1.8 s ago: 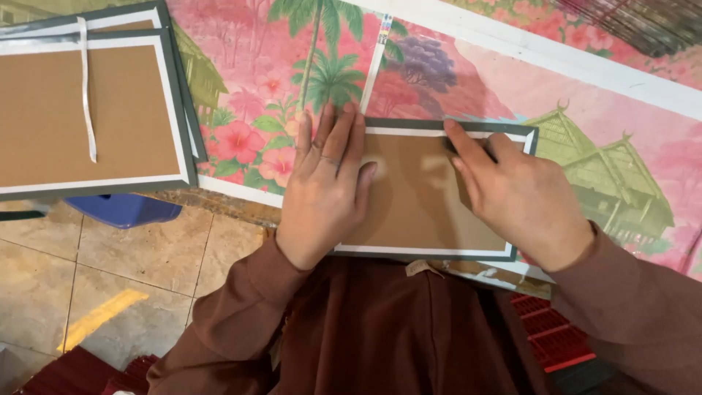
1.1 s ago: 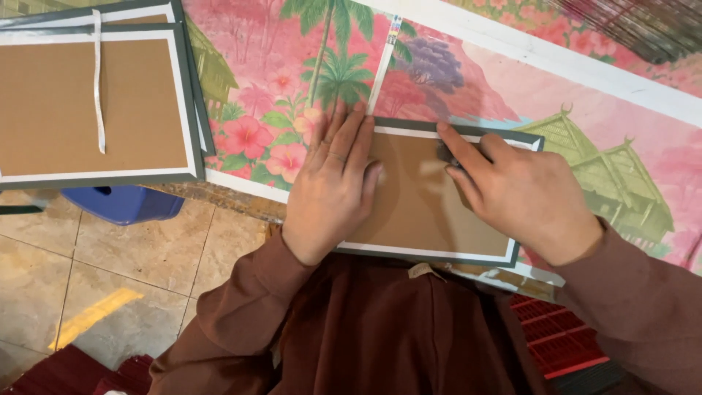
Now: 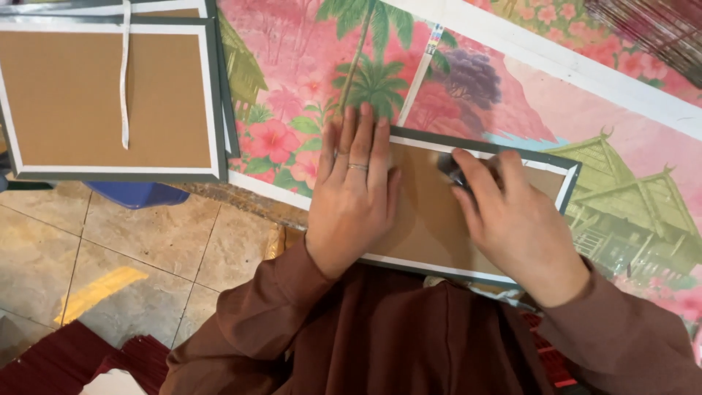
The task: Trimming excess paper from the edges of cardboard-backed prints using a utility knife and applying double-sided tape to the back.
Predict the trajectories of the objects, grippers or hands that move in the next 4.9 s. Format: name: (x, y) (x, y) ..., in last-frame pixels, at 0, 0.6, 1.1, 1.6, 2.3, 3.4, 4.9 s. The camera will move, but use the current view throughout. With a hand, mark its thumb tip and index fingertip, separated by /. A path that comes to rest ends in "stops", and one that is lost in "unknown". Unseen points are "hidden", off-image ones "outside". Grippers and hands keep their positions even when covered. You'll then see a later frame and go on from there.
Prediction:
cardboard-backed print with dark green and white border: (461, 208) (461, 202) (454, 199) (459, 197) (466, 201) (491, 194) (534, 192)
dark blue and gold utility knife: (465, 182) (450, 166) (432, 165) (419, 165) (581, 190) (549, 170) (531, 156)
left hand: (397, 163)/(385, 121) (396, 162)/(379, 124) (389, 161)/(377, 125) (374, 162)/(373, 120) (510, 137)/(517, 138) (507, 102)/(518, 103) (453, 92)/(478, 106)
right hand: (459, 192)/(457, 153) (432, 178)/(431, 136) (435, 174)/(409, 131) (414, 175)/(394, 126) (569, 189)/(583, 143) (533, 168)/(555, 129) (518, 162)/(534, 126)

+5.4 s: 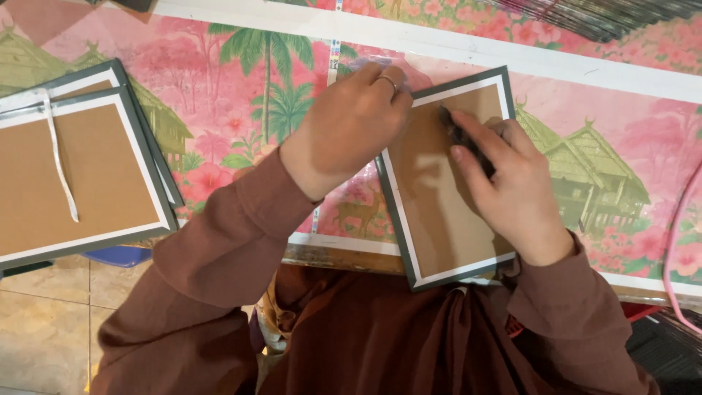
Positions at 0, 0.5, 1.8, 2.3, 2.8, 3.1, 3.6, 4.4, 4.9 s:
cardboard-backed print with dark green and white border: (452, 176) (451, 175) (465, 190) (463, 192) (468, 190) (469, 191) (460, 192) (467, 129) (429, 137)
dark blue and gold utility knife: (474, 149) (496, 145) (493, 158) (472, 175) (470, 176) (475, 176) (499, 137) (560, 188) (613, 157)
left hand: (373, 90)/(385, 110) (385, 135)/(377, 101) (368, 154)/(381, 131) (371, 164)/(363, 164) (391, 168)/(378, 153) (371, 152)/(371, 161) (342, 155)/(372, 155) (430, 216)/(438, 200) (370, 210)/(397, 194)
right hand: (460, 150)/(456, 115) (487, 141)/(495, 108) (477, 158)/(466, 125) (454, 179)/(453, 157) (459, 174)/(468, 157) (458, 180)/(465, 158) (471, 145)/(461, 112) (535, 189)/(529, 170) (597, 161)/(620, 132)

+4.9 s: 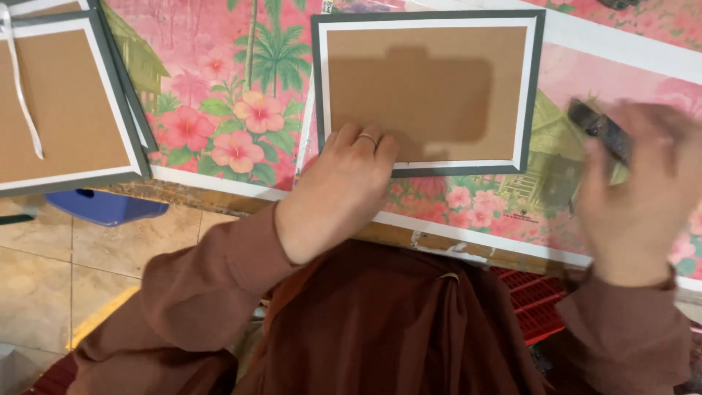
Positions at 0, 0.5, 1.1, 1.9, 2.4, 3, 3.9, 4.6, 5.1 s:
cardboard-backed print with dark green and white border: (426, 97) (435, 104) (432, 107) (441, 103) (444, 107) (440, 114) (435, 111) (432, 114) (425, 102)
dark blue and gold utility knife: (614, 137) (619, 138) (619, 138) (619, 138) (619, 138) (619, 138) (619, 138) (619, 138) (558, 137)
left hand: (358, 173)/(387, 157) (393, 161)/(407, 171) (407, 170)/(407, 172) (416, 164)/(419, 173) (431, 175)/(436, 174) (471, 182)/(474, 183) (489, 181)/(493, 174) (400, 178)/(425, 150) (331, 168)/(334, 169)
right hand: (598, 134)/(625, 103) (463, 187)/(465, 167) (462, 177)/(461, 171) (457, 175)/(454, 179) (467, 186)/(467, 174) (502, 197)/(503, 192) (507, 198)/(521, 169) (576, 175)/(593, 147) (517, 163)/(525, 131)

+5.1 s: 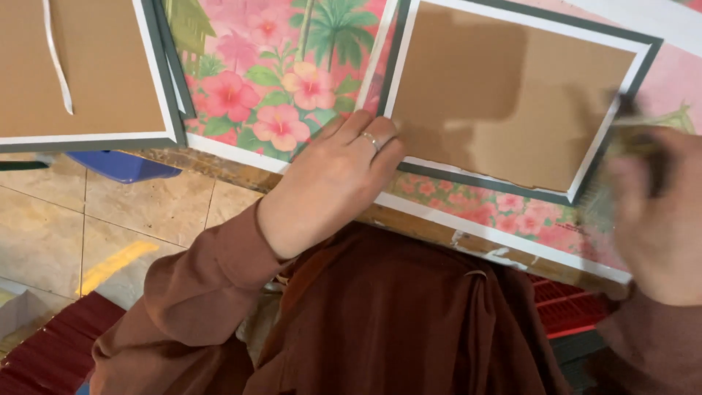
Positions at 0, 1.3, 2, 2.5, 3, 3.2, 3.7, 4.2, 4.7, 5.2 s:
cardboard-backed print with dark green and white border: (510, 93) (500, 106) (508, 122) (505, 122) (501, 120) (504, 118) (506, 122) (505, 128) (508, 125) (522, 92)
dark blue and gold utility knife: (642, 148) (504, 151) (506, 159) (506, 159) (515, 171) (499, 176) (506, 179) (554, 205) (525, 195) (540, 193)
left hand: (385, 154)/(389, 157) (379, 152)/(392, 158) (394, 161)/(398, 175) (400, 183)/(405, 182) (419, 181)/(427, 188) (426, 187)/(428, 190) (425, 188)/(429, 189) (423, 191)/(430, 192) (462, 199)/(464, 202) (454, 136)/(458, 141)
right hand: (583, 169)/(599, 135) (474, 174)/(481, 150) (442, 192)/(444, 181) (453, 198)/(448, 186) (501, 181)/(494, 159) (491, 185)/(462, 167) (520, 185)/(473, 174) (545, 223)/(517, 196) (529, 201)/(492, 188) (521, 221)/(518, 176)

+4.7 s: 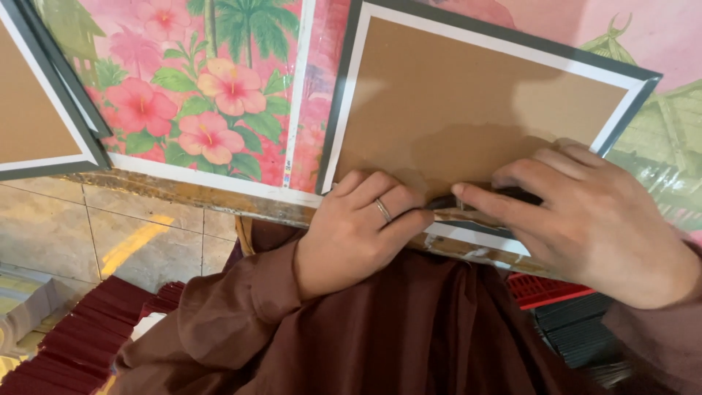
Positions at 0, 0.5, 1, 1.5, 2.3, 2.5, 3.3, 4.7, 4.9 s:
cardboard-backed print with dark green and white border: (477, 121) (490, 81) (469, 83) (465, 48) (449, 51) (451, 52) (456, 50) (461, 61) (460, 56)
dark blue and gold utility knife: (505, 197) (522, 193) (495, 162) (406, 9) (402, 31) (391, 15) (406, 28) (440, 60) (414, 81)
left hand: (425, 213)/(430, 215) (411, 140)/(415, 146) (364, 55)/(353, 78) outside outside outside outside outside/(330, 30) (331, 3)/(333, 36)
right hand: (511, 202)/(465, 191) (502, 223)/(496, 174) (492, 164)/(495, 113) (395, 31)/outside (394, 37)/outside (387, 16)/outside (395, 35)/outside (430, 65)/(436, 4) (404, 74)/(402, 26)

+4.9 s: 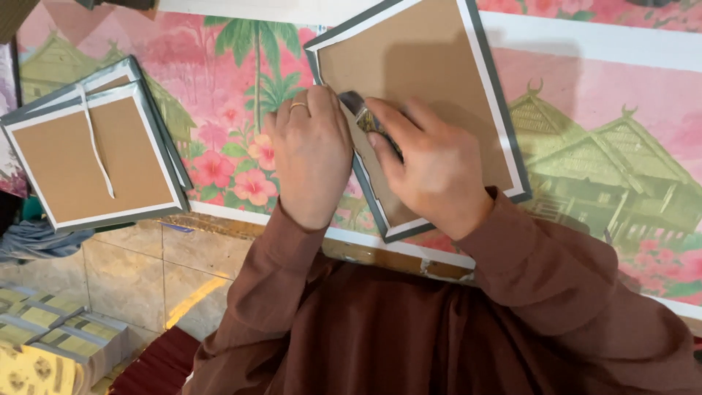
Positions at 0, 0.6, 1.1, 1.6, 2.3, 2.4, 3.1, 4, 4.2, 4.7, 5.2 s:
cardboard-backed print with dark green and white border: (417, 115) (415, 116) (411, 115) (410, 122) (414, 134) (414, 130) (422, 134) (431, 125) (431, 128) (425, 124) (419, 123)
dark blue and gold utility knife: (378, 134) (389, 143) (399, 163) (407, 142) (402, 196) (402, 195) (408, 208) (424, 157) stops
left hand: (325, 93)/(328, 111) (323, 97)/(323, 112) (322, 95)/(322, 110) (350, 127)/(330, 144) (340, 134)/(331, 140) (359, 145)/(333, 161) (353, 160)/(347, 171) (352, 94)/(340, 127) (356, 54)/(331, 73) (352, 47)/(325, 67) (317, 48)/(323, 60)
right hand: (374, 130)/(367, 101) (387, 146)/(368, 118) (394, 163)/(375, 136) (400, 148)/(395, 116) (406, 202)/(384, 175) (403, 200)/(385, 172) (407, 213)/(389, 189) (419, 171)/(415, 134) stops

